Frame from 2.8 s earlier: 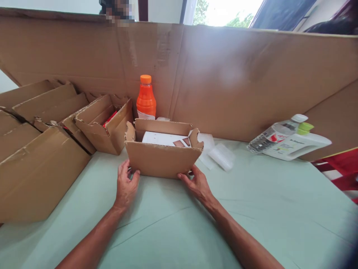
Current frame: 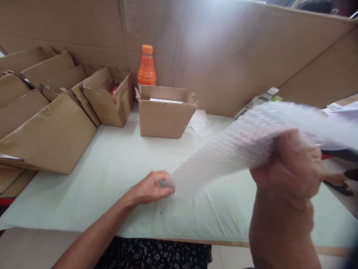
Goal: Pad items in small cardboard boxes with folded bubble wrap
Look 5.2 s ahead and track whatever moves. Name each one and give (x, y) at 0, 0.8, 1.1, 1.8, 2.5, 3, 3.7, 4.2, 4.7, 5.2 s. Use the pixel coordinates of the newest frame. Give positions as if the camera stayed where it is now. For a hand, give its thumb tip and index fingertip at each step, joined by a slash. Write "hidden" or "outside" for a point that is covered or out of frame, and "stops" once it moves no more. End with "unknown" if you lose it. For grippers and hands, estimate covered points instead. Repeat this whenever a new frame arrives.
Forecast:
bubble wrap strip: hidden (160, 174) (160, 171) (154, 172) (153, 174) (152, 180) (152, 189) (165, 186) (187, 81) (154, 86)

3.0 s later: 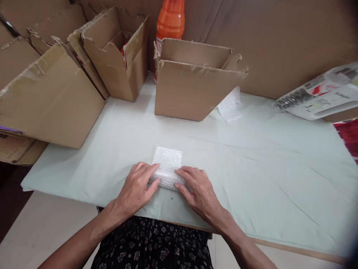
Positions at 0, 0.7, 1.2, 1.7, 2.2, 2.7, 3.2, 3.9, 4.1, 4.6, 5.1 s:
cardboard box with white carton: (194, 81) (194, 81) (194, 81) (201, 80) (201, 75) (196, 83) (198, 83) (203, 134) (203, 130) (255, 164) (333, 186)
bubble wrap strip: (167, 168) (166, 178) (180, 176) (262, 12) (182, 39) (169, 68) (171, 65) (159, 136) (160, 128) (216, 169) (245, 191)
left hand: (157, 177)/(162, 166) (165, 181)/(158, 155) (171, 185)/(172, 157) (168, 77)/(175, 60) (167, 81)/(173, 76) (166, 90)/(162, 68) (164, 92)/(158, 73) (159, 174)/(152, 150) (166, 162)/(158, 139) (199, 191)/(216, 173) (240, 197)/(251, 176)
right hand: (177, 183)/(175, 174) (177, 189)/(176, 169) (189, 174)/(187, 167) (275, 16)/outside (188, 28)/(174, 38) (170, 58)/(167, 67) (253, 63)/(250, 58) (226, 151)/(223, 141) (228, 153)/(225, 143) (295, 166)/(291, 152) (247, 205)/(252, 187)

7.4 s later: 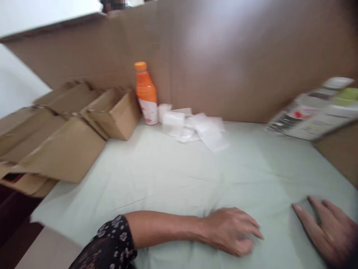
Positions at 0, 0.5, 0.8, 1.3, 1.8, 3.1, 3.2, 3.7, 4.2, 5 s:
cardboard box with red snack bags: (116, 114) (119, 115) (121, 119) (109, 187) (135, 138) (140, 134) (140, 135) (140, 127) (142, 118) (142, 118)
bubble wrap strip: (173, 123) (173, 123) (173, 123) (173, 123) (173, 123) (203, 162) (203, 161) (203, 161) (203, 161) (170, 200)
left hand: (249, 246)/(261, 244) (115, 117)/(108, 104) (104, 125)/(106, 127) (80, 208)/(76, 195) (123, 155)/(117, 147) (124, 155)/(118, 145) (124, 155)/(118, 145) (125, 144)/(125, 142) (128, 165)/(127, 155) (124, 232)/(139, 222)

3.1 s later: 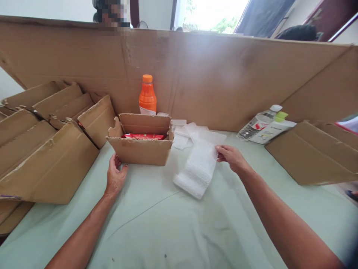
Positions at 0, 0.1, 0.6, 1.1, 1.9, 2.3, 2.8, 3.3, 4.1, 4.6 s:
cardboard box with red snack bags: (143, 141) (143, 143) (146, 134) (147, 126) stops
bubble wrap strip: (199, 166) (199, 165) (199, 165) (199, 165) (172, 205) (173, 191) (168, 198) (165, 195) (164, 214) (166, 212)
left hand: (126, 164)/(118, 153) (127, 164)/(118, 153) (128, 152)/(126, 149) (132, 174)/(130, 163) (140, 247)/(157, 231) (158, 213)/(161, 196) (153, 231)/(165, 216) (155, 216)/(159, 204) (151, 236)/(159, 219) (149, 223)/(139, 200)
right hand: (213, 144)/(214, 146) (215, 144)/(218, 140) (166, 151)/(164, 146) (185, 173)/(186, 159) (189, 249)/(170, 232) (186, 219)/(185, 205) (180, 231)/(172, 227) (180, 233)/(175, 224) (172, 236)/(164, 225) (168, 221)/(164, 209)

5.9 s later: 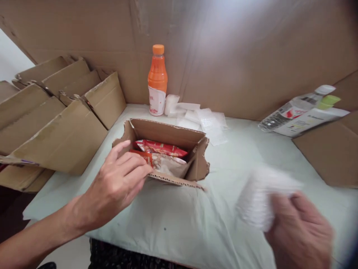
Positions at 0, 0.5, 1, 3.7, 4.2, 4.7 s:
cardboard box with red snack bags: (162, 155) (170, 163) outside stops
bubble wrap strip: (264, 197) (151, 165) (156, 169) hidden hidden hidden
cardboard box with purple tissue packs: (59, 136) (59, 136) (59, 136) (59, 136) (58, 138) (84, 164)
left hand: (138, 167)/(149, 167) (115, 173)/(124, 175) (112, 178)/(108, 160) (178, 224)/(189, 216) (52, 138)/(40, 117) (54, 204)/(63, 184)
right hand: (252, 189)/(250, 187) (153, 160)/(155, 164) unknown

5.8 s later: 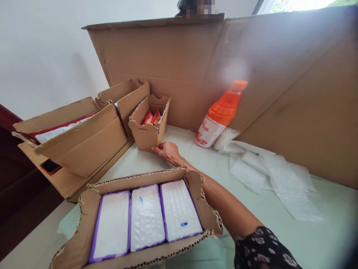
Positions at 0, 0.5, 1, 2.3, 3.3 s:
cardboard box with purple tissue packs: (143, 220) (141, 222) (171, 199) (216, 170) (210, 149)
right hand: (152, 147)/(158, 153) (176, 170)/(176, 176) (260, 234)/(224, 212) outside/(326, 258) (247, 200)/(241, 185)

